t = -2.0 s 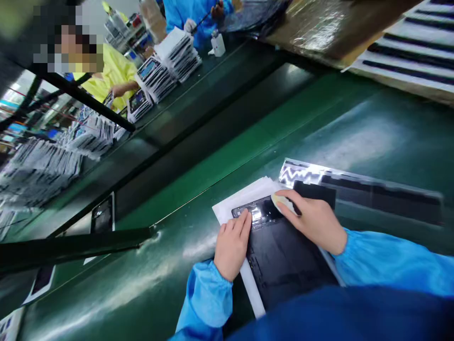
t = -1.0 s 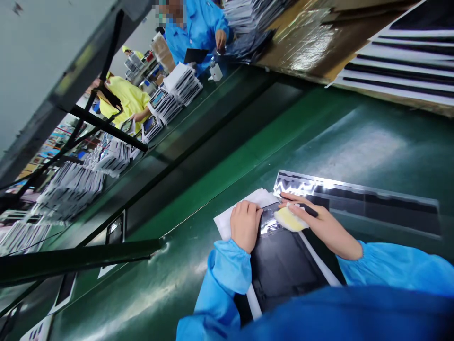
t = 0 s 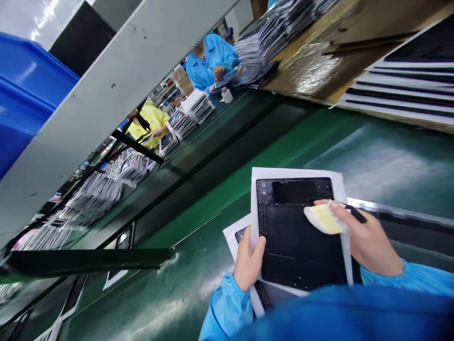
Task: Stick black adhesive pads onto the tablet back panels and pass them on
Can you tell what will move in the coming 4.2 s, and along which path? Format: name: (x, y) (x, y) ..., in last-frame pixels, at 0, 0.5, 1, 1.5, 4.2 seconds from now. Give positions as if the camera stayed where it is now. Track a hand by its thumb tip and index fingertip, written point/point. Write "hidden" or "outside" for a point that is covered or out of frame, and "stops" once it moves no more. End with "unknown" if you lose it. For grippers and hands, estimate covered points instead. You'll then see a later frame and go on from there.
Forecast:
black tablet back panel on white sheet: (299, 232) (237, 166) (236, 172) stops
yellow-white wiping sponge with black tool: (326, 219) (441, 252) (380, 284) (351, 273) (333, 248)
black adhesive pad: (324, 220) (324, 220) (324, 220) (332, 217) (282, 232)
short clear backing film: (319, 219) (319, 219) (331, 222) (350, 222) hidden
left hand: (259, 236)/(258, 219) (222, 170)/(225, 173) (323, 238)/(318, 214) (330, 231)/(327, 210) (259, 234)/(267, 231)
right hand: (332, 204)/(317, 202) (449, 236)/(413, 226) (370, 266)/(351, 262) (334, 259)/(327, 259) (337, 237)/(318, 233)

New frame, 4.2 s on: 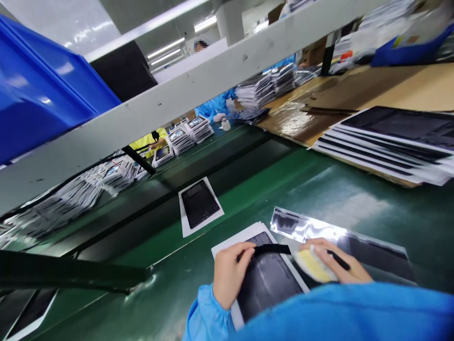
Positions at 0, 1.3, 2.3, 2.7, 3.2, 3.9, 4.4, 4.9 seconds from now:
yellow-white wiping sponge with black tool: (314, 264) (267, 244) stops
black adhesive pad: (271, 249) (251, 252) (252, 255) (252, 256) (253, 255) (254, 257) stops
left hand: (250, 250)/(257, 248) (237, 249)/(241, 248) (238, 250)/(241, 248) (238, 250)/(241, 248) (240, 253)/(242, 248) stops
right hand: (317, 252)/(302, 251) (265, 246)/(260, 234) (264, 247)/(260, 237) stops

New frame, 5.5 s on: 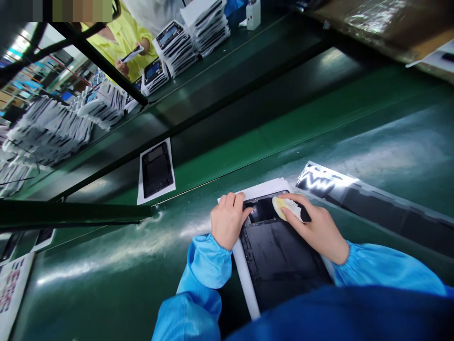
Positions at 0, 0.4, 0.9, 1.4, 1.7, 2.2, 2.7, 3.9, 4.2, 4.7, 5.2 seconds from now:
black tablet back panel on white sheet: (282, 254) (282, 254) (282, 254) (282, 254) (282, 254) (288, 256) (337, 280) hidden hidden hidden hidden
yellow-white wiping sponge with black tool: (287, 207) (287, 209) (267, 211) (290, 202) (310, 209) (312, 222) (309, 241) outside outside outside outside
black adhesive pad: (263, 209) (262, 210) (259, 209) (259, 209) (259, 209) (259, 209) (276, 208) hidden hidden hidden hidden
short clear backing film: hidden hidden hidden hidden hidden hidden hidden (427, 223) outside hidden hidden
long film strip of black pads: (378, 207) (378, 207) (378, 207) (378, 207) (378, 207) (378, 207) (378, 207) (365, 204) (352, 200) (348, 199) (348, 197)
left hand: (248, 209)/(245, 201) (245, 226)/(254, 214) (240, 230)/(252, 219) (235, 229)/(253, 218) (247, 221)/(258, 215) (256, 195)/(257, 196) (261, 195)/(261, 190) (329, 197)/(340, 175) (451, 284)/outside (403, 238)/(407, 205) (400, 236)/(412, 207)
right hand: (286, 211)/(281, 199) (287, 212)/(281, 199) (266, 213)/(262, 202) (284, 207)/(278, 195) (310, 212)/(304, 196) (316, 213)/(305, 197) (316, 230)/(296, 221) outside outside unknown

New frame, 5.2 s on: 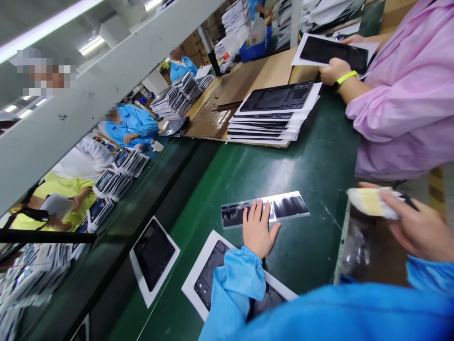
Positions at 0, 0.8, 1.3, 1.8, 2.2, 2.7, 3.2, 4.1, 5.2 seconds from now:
yellow-white wiping sponge with black tool: (374, 202) (312, 208) (332, 210) (332, 210) (318, 215) (306, 223) (309, 208) (313, 212) (313, 214)
long film strip of black pads: (265, 209) (263, 209) (265, 210) (263, 212) (264, 214) (261, 219) (263, 213) (267, 214) (269, 215)
left hand: (278, 223)/(269, 204) (267, 216)/(266, 217) (264, 214)/(264, 223) (272, 216)/(269, 218) (270, 220)/(270, 227) (260, 213)/(261, 218) (264, 214)/(265, 219) (286, 232)/(276, 213) (284, 229)/(278, 215)
right hand: (378, 198)/(359, 188) (307, 198)/(303, 202) (330, 201)/(324, 204) (330, 200)/(322, 203) (313, 204)/(307, 207) (301, 212)/(297, 213) (305, 197)/(301, 200) (305, 202)/(304, 204) (305, 203)/(303, 207)

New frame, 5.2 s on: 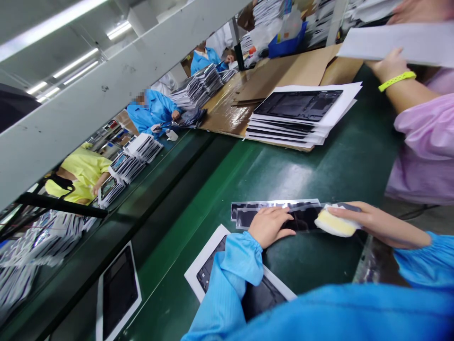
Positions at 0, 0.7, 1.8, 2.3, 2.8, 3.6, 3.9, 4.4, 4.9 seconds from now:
yellow-white wiping sponge with black tool: (337, 223) (344, 230) (321, 247) (291, 238) (265, 230) (228, 247) stops
black adhesive pad: hidden hidden (285, 239) (211, 261) (217, 263) stops
long film strip of black pads: (282, 218) (283, 214) (285, 214) (268, 225) stops
left hand: (297, 234)/(292, 219) (280, 216)/(286, 205) (275, 237)/(277, 239) (197, 270)/(201, 269) (204, 268)/(207, 263) (207, 267)/(211, 262) stops
right hand: (331, 210)/(326, 215) (338, 216)/(328, 217) (310, 237)/(303, 235) unknown

